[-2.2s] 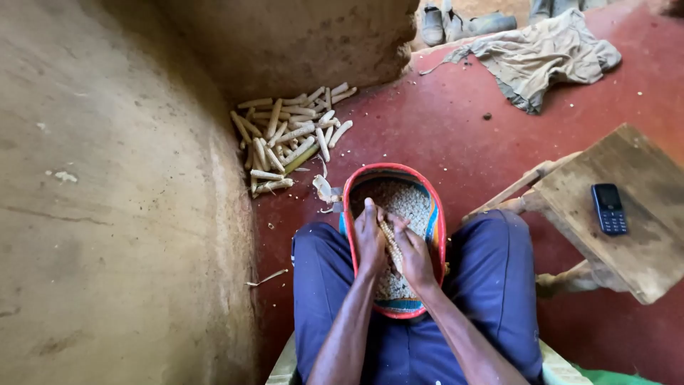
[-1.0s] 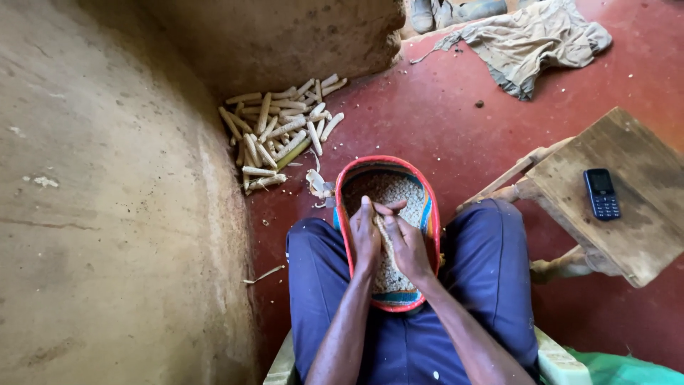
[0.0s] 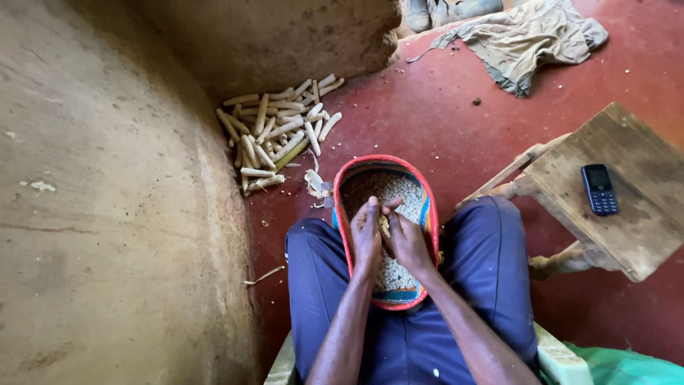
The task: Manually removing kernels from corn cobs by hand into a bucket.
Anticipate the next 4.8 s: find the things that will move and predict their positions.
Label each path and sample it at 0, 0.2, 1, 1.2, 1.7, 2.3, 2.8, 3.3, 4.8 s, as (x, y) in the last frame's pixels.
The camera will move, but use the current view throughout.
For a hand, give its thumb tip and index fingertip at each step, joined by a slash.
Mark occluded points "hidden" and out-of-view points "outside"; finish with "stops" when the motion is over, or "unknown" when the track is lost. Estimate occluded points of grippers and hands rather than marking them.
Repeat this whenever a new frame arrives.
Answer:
pale corn cob: (385, 228) (386, 221) (391, 223) (373, 220) (367, 219) (378, 222) (376, 222) (388, 227) (374, 225)
left hand: (375, 195)/(389, 210) (380, 197)/(394, 207) (384, 205)/(403, 210) (341, 195)/(358, 204) (334, 178)/(344, 206) (350, 179)/(354, 206) (346, 186)/(353, 206) (370, 191)/(381, 215) (349, 171)/(345, 203)
right hand: (392, 213)/(382, 227) (376, 221)/(380, 218) (400, 213)/(390, 221) (381, 219)/(386, 212) (376, 226)/(380, 230) (384, 222)/(386, 233) (385, 229)/(386, 220) (382, 228)/(386, 215) (396, 222)/(399, 240)

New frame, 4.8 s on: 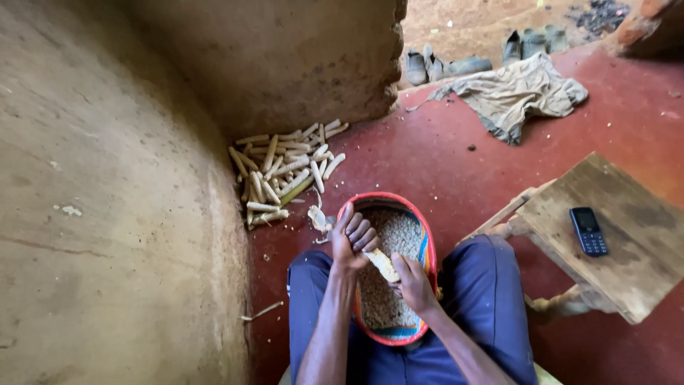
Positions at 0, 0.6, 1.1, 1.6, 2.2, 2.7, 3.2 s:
pale corn cob: (374, 257) (375, 249) (380, 250) (373, 250) (353, 241) (379, 253) (255, 169)
left hand: (352, 205)/(347, 234) (344, 195)/(352, 218) (351, 200)/(360, 220) (341, 214)/(351, 235) (330, 210)/(339, 229) (383, 245)/(384, 244) (304, 199)/(313, 194)
right hand: (394, 254)/(397, 273) (396, 246)/(388, 265) (393, 246)/(388, 265) (389, 238)/(390, 257) (382, 247)/(379, 239) (381, 270)/(387, 253) (548, 245)/(564, 236)

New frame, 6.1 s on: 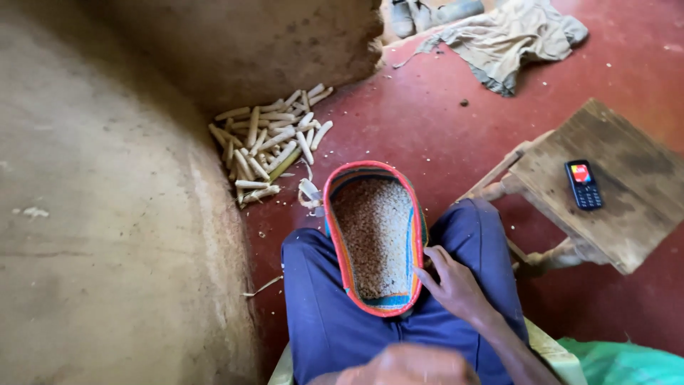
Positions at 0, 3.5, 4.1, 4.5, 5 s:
pale corn cob: hidden hidden (430, 229) (369, 238) (382, 235)
left hand: outside (402, 251)/(400, 246) (385, 230)/(387, 227) (347, 221)/(357, 219) (366, 222)/(371, 214)

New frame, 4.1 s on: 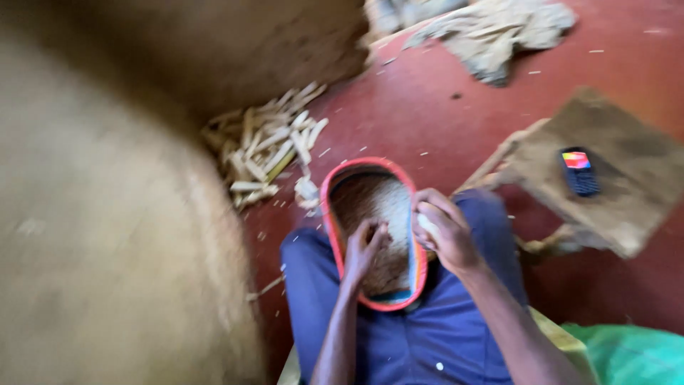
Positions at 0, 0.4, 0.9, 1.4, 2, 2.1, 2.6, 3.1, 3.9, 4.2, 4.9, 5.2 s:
pale corn cob: (429, 227) (368, 239) (381, 235) (378, 242) (373, 232) (367, 233) (366, 230) (366, 228) (361, 236) (368, 231) stops
left hand: (384, 230)/(386, 227) (346, 223)/(355, 220) (364, 223)/(369, 215) (355, 221)/(363, 214) (368, 227)/(362, 212) (366, 228)/(369, 218) (359, 224)/(361, 223) (359, 223)/(362, 224) (366, 227)/(363, 230) (360, 229)/(367, 230) (371, 231)/(369, 227) (372, 230)/(369, 225)
right hand: (423, 207)/(411, 204) (360, 229)/(350, 225) (380, 210)/(368, 228) (368, 227)/(364, 228) (375, 215)/(364, 208) (373, 217)/(363, 209) (369, 226)/(364, 222) (374, 223)/(365, 220) (372, 228)/(367, 225) (370, 228)/(367, 223) (376, 228)/(366, 223) (377, 224)/(365, 224)

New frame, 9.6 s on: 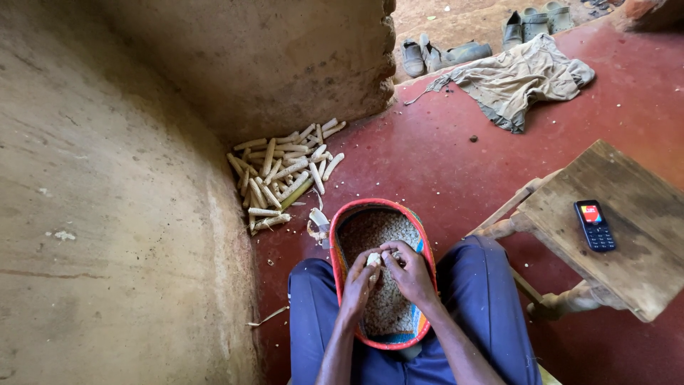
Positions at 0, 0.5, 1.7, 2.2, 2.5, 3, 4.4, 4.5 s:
pale corn cob: (373, 262) (366, 262) (365, 266) (371, 266) (361, 268) (380, 270) (389, 262) (392, 261)
left hand: (376, 265)/(380, 251) (369, 258)/(378, 254) (373, 260)/(376, 257) (372, 264)/(377, 248) (363, 258)/(367, 252) (366, 255)/(380, 251) (373, 257)/(377, 250) (374, 257)/(377, 250)
right hand: (384, 254)/(379, 250) (384, 254)/(380, 251) (385, 254)/(382, 253) (386, 254)/(381, 250) (384, 255)/(381, 253) (376, 264)/(368, 260) (379, 263)/(377, 258) (380, 261)/(380, 260)

